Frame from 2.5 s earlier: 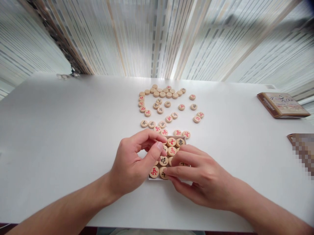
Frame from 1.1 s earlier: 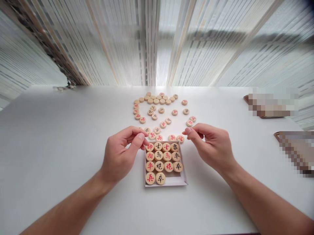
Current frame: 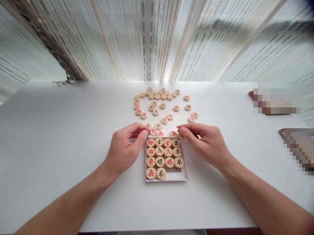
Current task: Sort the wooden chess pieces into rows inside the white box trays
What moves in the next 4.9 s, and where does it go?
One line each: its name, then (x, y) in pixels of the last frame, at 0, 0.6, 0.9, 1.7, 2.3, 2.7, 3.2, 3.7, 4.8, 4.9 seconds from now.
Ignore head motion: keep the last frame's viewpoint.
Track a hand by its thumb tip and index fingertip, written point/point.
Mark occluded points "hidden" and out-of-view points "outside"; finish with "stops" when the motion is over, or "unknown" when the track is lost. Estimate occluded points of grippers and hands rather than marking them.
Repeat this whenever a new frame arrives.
wooden chess piece with red 兵 character: (160, 134) (160, 134) (160, 134) (160, 134) (163, 130) (164, 143) (167, 152) (168, 153) (170, 156) (171, 155)
left hand: (147, 130)/(150, 135) (148, 132)/(150, 136) (148, 132)/(150, 136) (144, 128)/(146, 131) (146, 130)/(148, 133) (162, 147)/(163, 144) (168, 153)/(171, 152) (167, 152)/(174, 152) (172, 165)/(182, 155) (170, 160)/(180, 151)
right hand: (181, 130)/(177, 133) (180, 132)/(176, 137) (180, 132)/(177, 137) (163, 132)/(166, 132) (163, 130)/(167, 131) (164, 148)/(167, 141) (167, 160)/(168, 150) (168, 155)/(168, 149) (170, 163)/(173, 158) (170, 157)/(168, 154)

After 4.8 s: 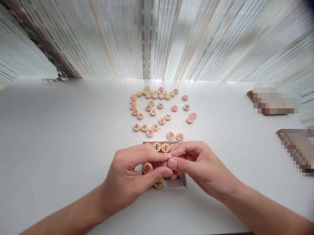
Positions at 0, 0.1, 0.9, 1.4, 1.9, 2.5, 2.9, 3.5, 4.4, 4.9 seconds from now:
wooden chess piece with red 兵 character: (167, 163) (168, 162) (173, 167) (171, 165) (169, 161) (167, 155) (168, 156) (167, 155) (169, 157) (172, 166)
left hand: (170, 170)/(180, 161) (168, 165)/(178, 156) (167, 170)/(179, 162) (167, 170)/(182, 163) (168, 164)/(180, 154) (160, 159)/(170, 155) (164, 161)/(169, 149) (167, 162)/(172, 143) (166, 164)/(174, 148) (167, 170)/(182, 156)
right hand: (167, 169)/(170, 163) (168, 162)/(166, 159) (160, 191)/(169, 172) (161, 179)/(159, 170) (164, 177)/(158, 154) (170, 159)/(164, 151) (169, 161)/(165, 148) (168, 167)/(162, 145) (166, 165)/(170, 161) (165, 185)/(170, 165)

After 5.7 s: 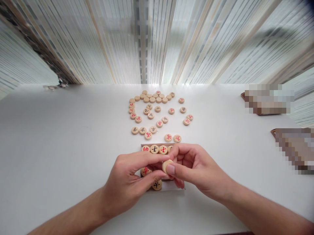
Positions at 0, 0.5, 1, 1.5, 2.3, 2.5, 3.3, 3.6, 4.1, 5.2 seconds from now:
wooden chess piece with red 兵 character: (168, 166) (168, 166) (167, 168) (167, 161) (163, 160) (164, 160) (168, 184) stops
left hand: (167, 171)/(177, 157) (166, 172)/(174, 157) (171, 177)/(174, 164) (168, 171)/(171, 154) (165, 160)/(168, 156) (165, 163)/(169, 159) (155, 153)/(159, 159) (155, 153)/(159, 158) (155, 153)/(159, 159) (144, 139)/(149, 147)
right hand: (163, 179)/(172, 169) (165, 193)/(169, 167) (167, 189)/(169, 169) (164, 174)/(166, 162) (166, 166)/(160, 160) (167, 165)/(162, 161) (175, 187)/(178, 192) (175, 188)/(174, 191) (175, 186)/(174, 196) (174, 133)/(171, 131)

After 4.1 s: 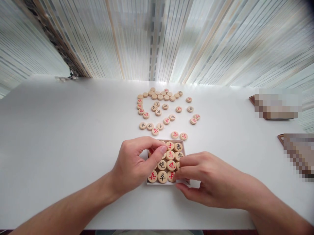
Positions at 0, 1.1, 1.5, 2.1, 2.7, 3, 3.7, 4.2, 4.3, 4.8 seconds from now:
wooden chess piece with red 兵 character: (175, 135) (175, 135) (175, 135) (176, 133) (182, 127) (176, 145) (173, 152) stops
left hand: (164, 147)/(167, 153) (154, 133)/(157, 141) (150, 128)/(154, 135) (150, 126)/(153, 132) (154, 136)/(158, 143) (166, 147)/(170, 145) (170, 155)/(174, 154) (172, 157)/(180, 157) (172, 156)/(181, 157) (171, 157)/(177, 144)
right hand: (181, 180)/(180, 189) (181, 131)/(177, 128) (175, 133)/(173, 128) (173, 134)/(172, 132) (183, 128)/(185, 128) (175, 150)/(176, 143) (174, 158)/(174, 150) (171, 159)/(173, 154) (172, 159)/(172, 154) (176, 152)/(170, 148)

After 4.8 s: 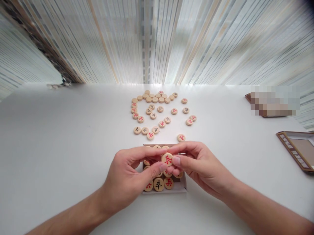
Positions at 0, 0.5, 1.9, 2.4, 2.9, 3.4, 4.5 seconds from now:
wooden chess piece with red 兵 character: (167, 159) (169, 162) (175, 166) (172, 164) (175, 168) (173, 168) (169, 161)
left hand: (166, 164)/(171, 150) (165, 165)/(174, 154) (166, 170)/(184, 158) (167, 171)/(180, 155) (167, 174)/(185, 161) (170, 175)/(187, 160) (165, 161)/(173, 154)
right hand: (169, 159)/(164, 154) (168, 174)/(160, 158) (166, 185)/(173, 169) (171, 169)/(167, 169) (167, 187)/(174, 173) (170, 172)/(169, 176) (168, 170)/(164, 156)

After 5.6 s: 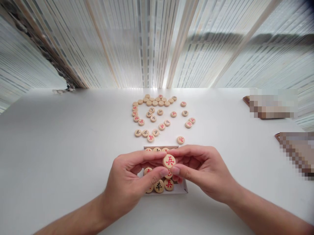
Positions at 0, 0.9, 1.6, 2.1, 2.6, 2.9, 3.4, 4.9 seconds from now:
wooden chess piece with red 兵 character: (169, 161) (168, 162) (169, 164) (174, 173) (173, 171) (172, 169) (172, 170) (165, 164)
left hand: (167, 168)/(172, 155) (167, 163)/(173, 155) (168, 173)/(173, 154) (169, 178)/(179, 166) (170, 179)/(179, 163) (169, 175)/(176, 161) (170, 178)/(177, 162) (169, 168)/(167, 162)
right hand: (169, 173)/(164, 155) (170, 171)/(165, 155) (168, 173)/(171, 173) (164, 192)/(172, 175) (171, 169)/(174, 176) (170, 178)/(171, 172) (171, 186)/(171, 171) (169, 170)/(168, 167)

